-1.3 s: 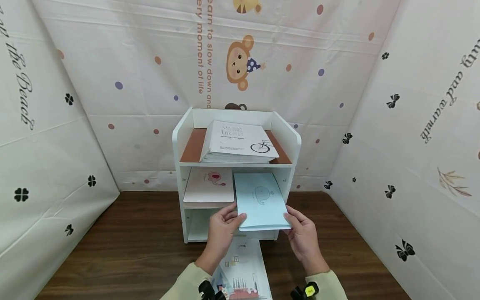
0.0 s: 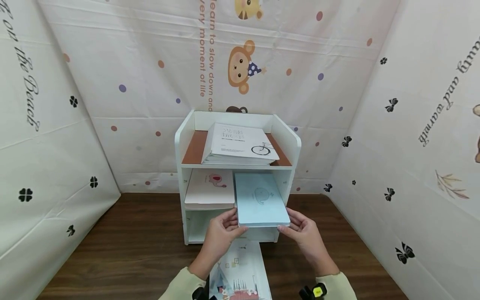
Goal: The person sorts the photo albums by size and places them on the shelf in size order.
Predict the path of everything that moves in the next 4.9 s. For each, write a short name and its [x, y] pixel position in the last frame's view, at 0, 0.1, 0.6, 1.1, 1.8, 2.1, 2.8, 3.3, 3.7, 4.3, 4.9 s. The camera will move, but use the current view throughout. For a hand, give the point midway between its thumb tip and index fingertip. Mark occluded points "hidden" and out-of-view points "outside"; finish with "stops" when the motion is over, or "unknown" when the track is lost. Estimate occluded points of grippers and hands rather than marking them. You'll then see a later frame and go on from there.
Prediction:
stack of light blue albums: [261, 198] [261, 198] [260, 196] [260, 195] [260, 193] [260, 192] [259, 191] stops

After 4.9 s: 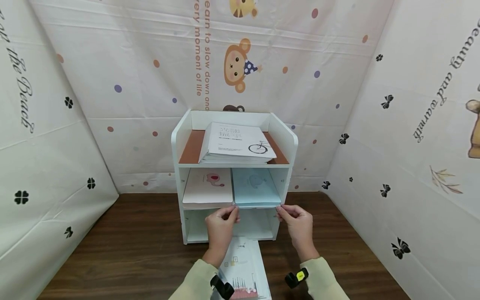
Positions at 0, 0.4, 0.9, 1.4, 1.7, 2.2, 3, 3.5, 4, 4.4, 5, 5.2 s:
stack of small albums with tent cover: [241, 269] [241, 269] [241, 269] [241, 269] [241, 269] [241, 269] [238, 268] [242, 266] [243, 266] [244, 265] [244, 262] [242, 259]
left hand: [240, 210] [238, 212] [234, 221] [223, 233] [216, 242] [210, 258] [215, 272] [224, 274] [224, 276] [224, 271] [224, 267] [222, 264]
right hand: [281, 209] [280, 210] [274, 220] [267, 237] [267, 244] [266, 255] [269, 264] [271, 260] [267, 264] [265, 268] [262, 264] [261, 262]

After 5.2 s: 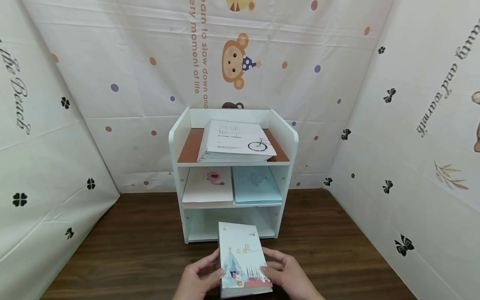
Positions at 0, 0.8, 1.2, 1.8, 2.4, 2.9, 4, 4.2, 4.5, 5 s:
stack of small albums with tent cover: [243, 258] [238, 248] [234, 245] [233, 243] stops
left hand: [223, 263] [216, 262] [212, 261] [213, 259] [214, 259] [216, 257] [217, 253] stops
right hand: [262, 261] [259, 257] [257, 257] [255, 256] [255, 256] [254, 256] stops

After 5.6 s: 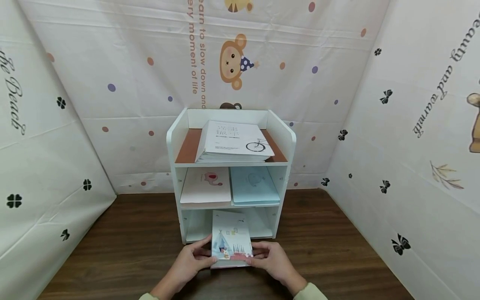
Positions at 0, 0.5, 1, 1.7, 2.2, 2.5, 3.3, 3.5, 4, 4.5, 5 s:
stack of small albums with tent cover: [231, 238] [230, 235] [230, 233] [230, 230] [229, 229] [230, 229] [230, 226] [230, 225] stops
left hand: [216, 249] [216, 247] [215, 246] [215, 242] [215, 240] [215, 239] [215, 235] [215, 235] [212, 235] [211, 234] [211, 231]
right hand: [248, 256] [247, 254] [247, 251] [247, 248] [247, 245] [248, 244] [248, 240] [248, 239] [248, 240] [247, 238] [247, 236]

